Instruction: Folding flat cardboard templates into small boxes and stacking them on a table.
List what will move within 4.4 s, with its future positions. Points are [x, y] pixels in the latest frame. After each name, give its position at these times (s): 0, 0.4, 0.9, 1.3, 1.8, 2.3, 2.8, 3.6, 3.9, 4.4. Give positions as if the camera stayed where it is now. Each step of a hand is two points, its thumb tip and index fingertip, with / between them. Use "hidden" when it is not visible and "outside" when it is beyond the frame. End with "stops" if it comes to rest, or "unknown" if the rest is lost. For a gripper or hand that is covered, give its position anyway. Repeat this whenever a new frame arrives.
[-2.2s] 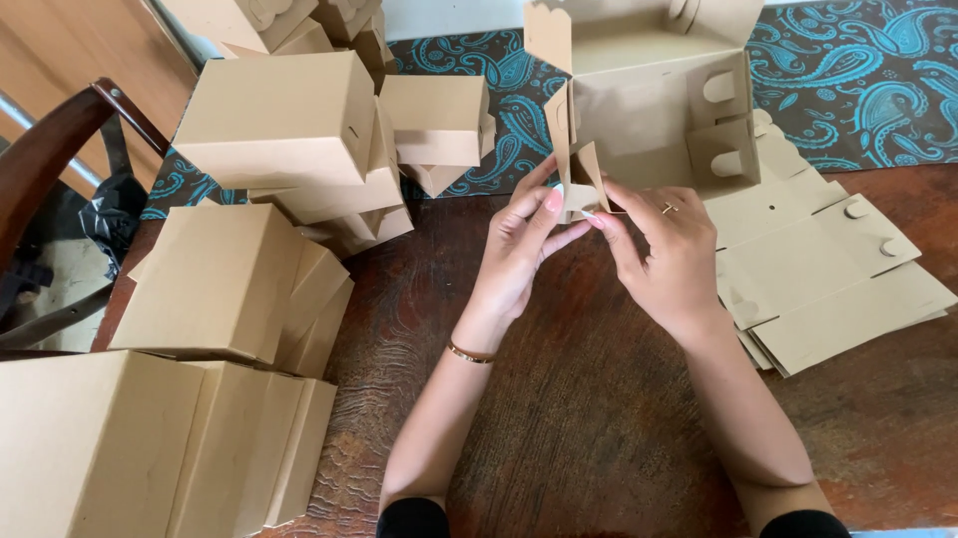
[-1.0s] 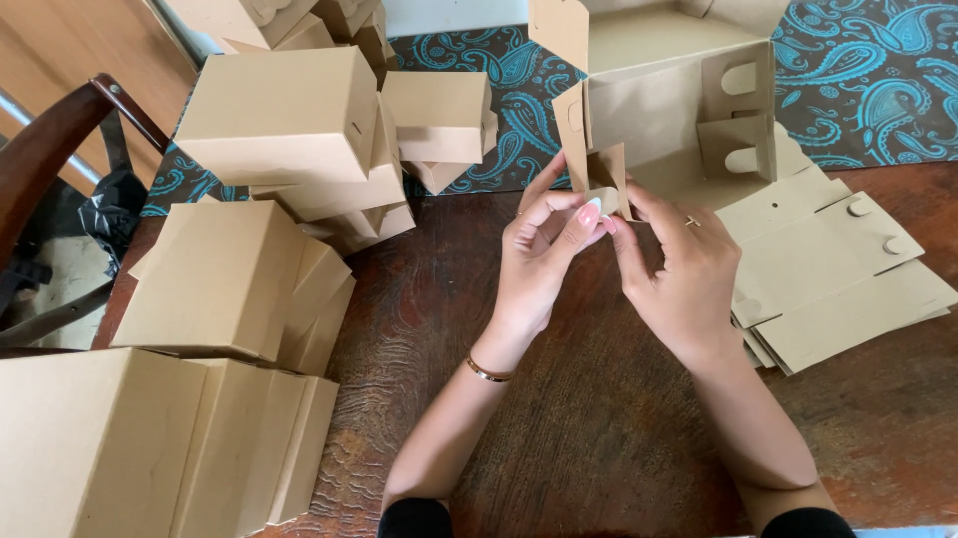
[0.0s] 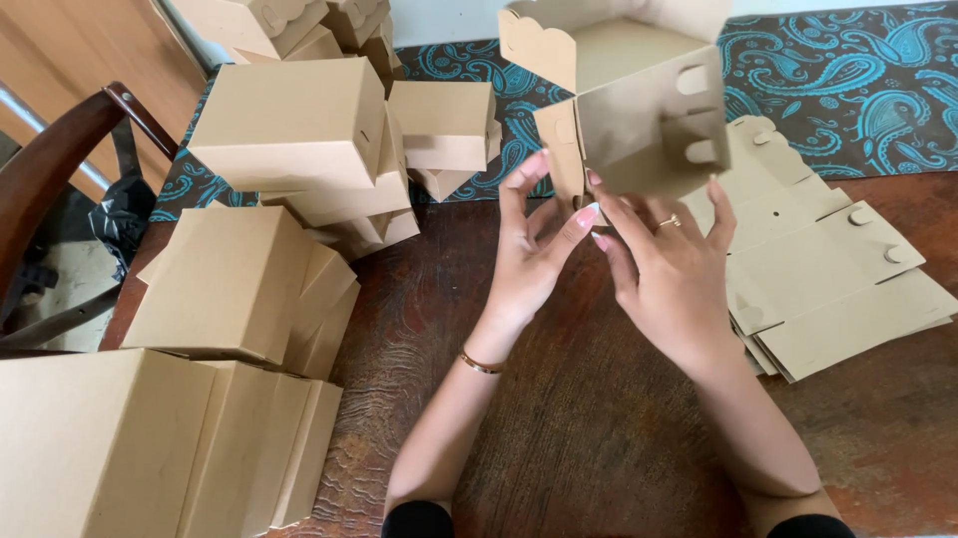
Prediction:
small cardboard box with scalloped lid: [641, 114] [664, 126] [649, 134] [646, 134] [618, 159] [608, 190] [626, 193] [629, 200] [645, 185] [567, 190]
left hand: [592, 212]/[542, 156] [604, 233]/[551, 139] [591, 230]/[549, 151] [556, 223]/[532, 145] [572, 254]/[512, 140] [539, 196]/[528, 148] [533, 188]/[518, 151] [521, 213]/[526, 151] [538, 202]/[531, 135] [465, 192]/[465, 157]
right hand: [610, 234]/[598, 193] [594, 251]/[578, 192] [621, 248]/[632, 175] [776, 153]/[770, 84] [709, 199]/[709, 117] [697, 189]/[688, 138] [677, 171]/[655, 148] [698, 175]/[681, 156] [693, 177]/[674, 157] [667, 184]/[640, 143]

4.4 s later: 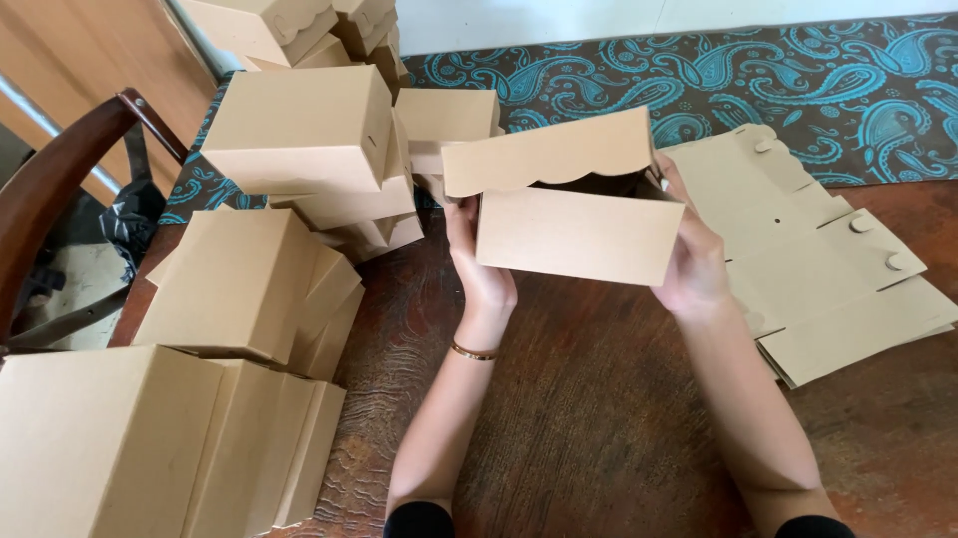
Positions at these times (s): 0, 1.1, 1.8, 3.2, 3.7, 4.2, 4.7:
small cardboard box with scalloped lid: [569, 197] [596, 158] [601, 171] [633, 196] [609, 252] [605, 217] [615, 104]
left hand: [468, 199]/[469, 165] [493, 212]/[497, 170] [517, 213]/[509, 190] [559, 285]/[528, 169] [533, 316]/[517, 197] [511, 255]/[528, 178] [477, 223]/[452, 191]
right hand: [667, 193]/[640, 152] [715, 186]/[680, 132] [722, 170]/[683, 131] [755, 245]/[737, 141] [712, 295]/[714, 189] [683, 281]/[704, 174] [640, 186]/[690, 116]

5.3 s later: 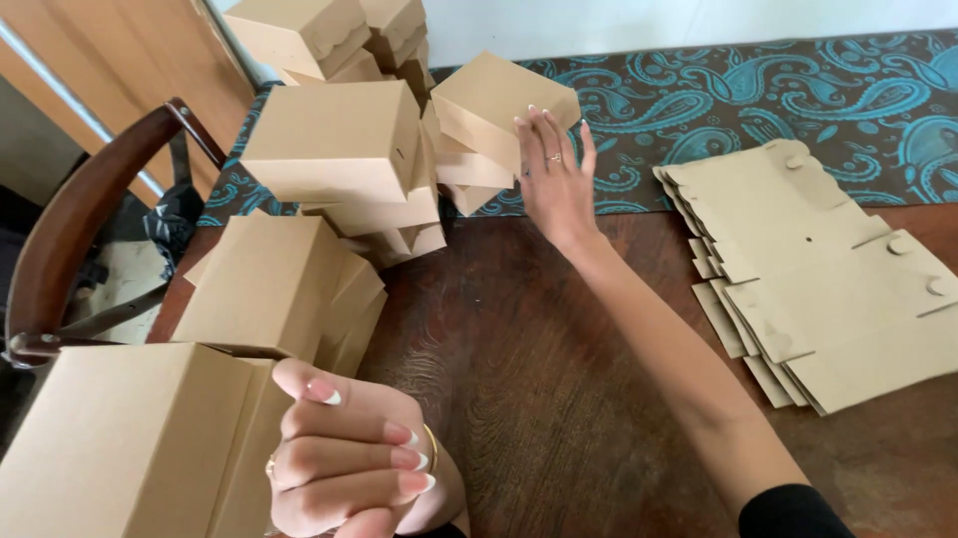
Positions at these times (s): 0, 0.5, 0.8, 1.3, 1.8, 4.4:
flat cardboard box template: [826, 276] [826, 276] [826, 276] [824, 271] [837, 258] [794, 286]
stack of flat cardboard templates: [814, 284] [814, 284] [814, 284] [813, 277] [825, 265] [774, 290]
left hand: [394, 415]/[403, 404] [253, 502]/[350, 479] [271, 467]/[336, 486] [275, 492]/[365, 469] [270, 468]/[338, 483] [271, 463]/[337, 472]
right hand: [524, 177]/[520, 122] [522, 207]/[530, 151] [655, 254]/[672, 219] [719, 311]/[739, 249] [715, 266]/[750, 233] [731, 286]/[711, 272]

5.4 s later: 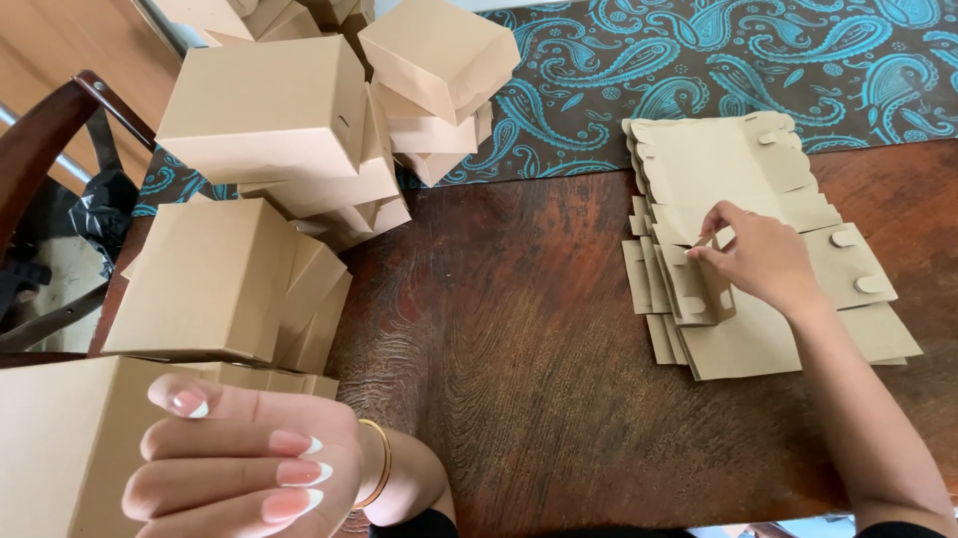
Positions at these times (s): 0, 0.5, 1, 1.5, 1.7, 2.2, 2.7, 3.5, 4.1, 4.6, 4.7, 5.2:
flat cardboard box template: [763, 251] [774, 244] [815, 237] [786, 241] [792, 233] [857, 192] [785, 215] [622, 307] [553, 345] [575, 356] [576, 360] [590, 359]
left hand: [206, 507]/[297, 497] [242, 509]/[317, 497] [235, 516]/[323, 493] [738, 334]/[694, 334] [724, 377]/[740, 302] [707, 391]/[713, 317] [708, 388]/[714, 316] [502, 206]/[502, 205] [486, 245]/[481, 226] [479, 240]/[486, 218] [478, 246]/[490, 229] [508, 259]/[505, 245]
right hand: [689, 249]/[709, 241] [754, 236]/[773, 251] [821, 197]/[807, 174] [768, 237]/[729, 245] [777, 224]/[740, 229] [899, 195]/[896, 163] [830, 235]/[790, 189] [582, 307]/[572, 276] [611, 212]/[638, 169] [620, 229]/[610, 207] [623, 229]/[608, 209] [613, 228]/[611, 216]

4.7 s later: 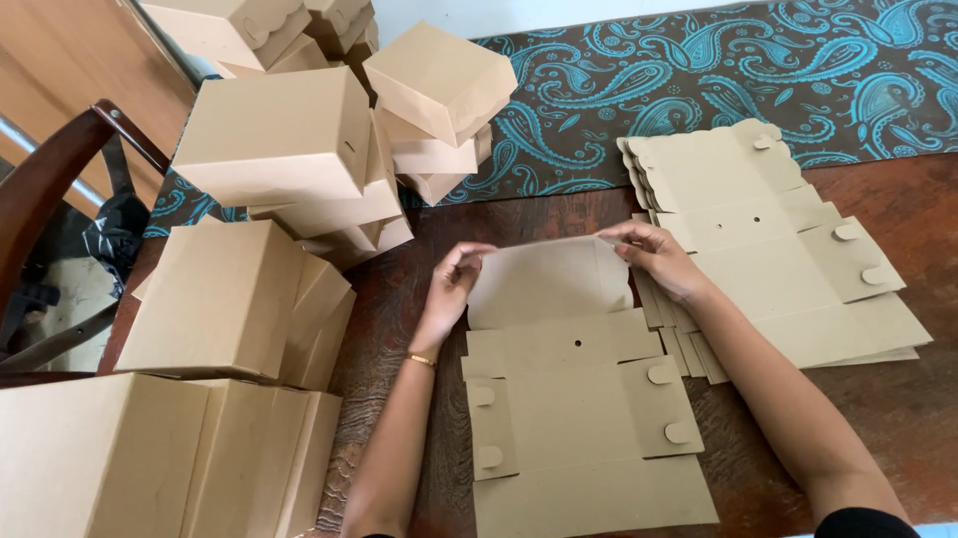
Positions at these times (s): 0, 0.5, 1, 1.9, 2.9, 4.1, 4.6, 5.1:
flat cardboard box template: [575, 377] [588, 376] [574, 376] [570, 389] [583, 374] [565, 399] [567, 403] [566, 362]
left hand: [476, 266]/[488, 249] [506, 278]/[503, 264] [496, 277]/[483, 244] [486, 262]/[483, 258] [498, 270]/[486, 235] [497, 267]/[505, 251] [500, 272]/[499, 265] [440, 244]/[465, 232]
right hand: [618, 247]/[603, 228] [608, 246]/[606, 235] [609, 249]/[603, 240] [615, 240]/[614, 232] [616, 241]/[620, 208] [590, 263]/[593, 258] [591, 261]/[594, 261] [597, 248]/[594, 237]

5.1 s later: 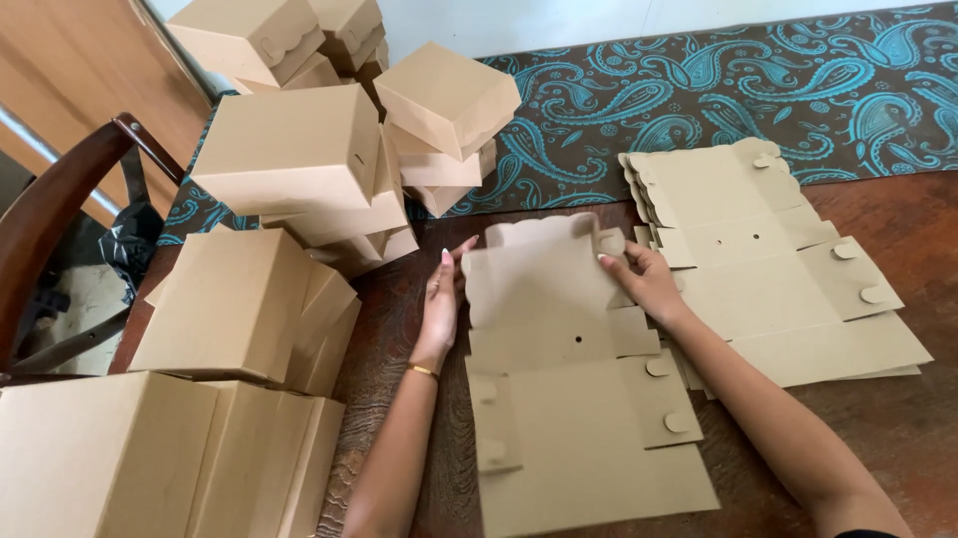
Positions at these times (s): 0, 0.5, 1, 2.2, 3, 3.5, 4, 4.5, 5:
flat cardboard box template: [569, 371] [570, 369] [583, 382] [586, 370] [590, 380] [577, 357] [557, 334] [563, 336] [565, 336]
left hand: [446, 252]/[471, 241] [475, 262]/[484, 250] [493, 273]/[500, 264] [506, 267]/[503, 273] [513, 275]/[511, 273] [526, 294]/[518, 305] [507, 270]/[502, 289] [502, 276]/[513, 291] [521, 290]/[516, 290]
right hand: [601, 259]/[598, 248] [603, 259]/[602, 243] [625, 249]/[615, 256] [639, 255]/[629, 270] [593, 282]/[617, 300] [610, 259]/[622, 281] [597, 309]/[589, 299] [591, 290]/[608, 308] [599, 278]/[604, 295]

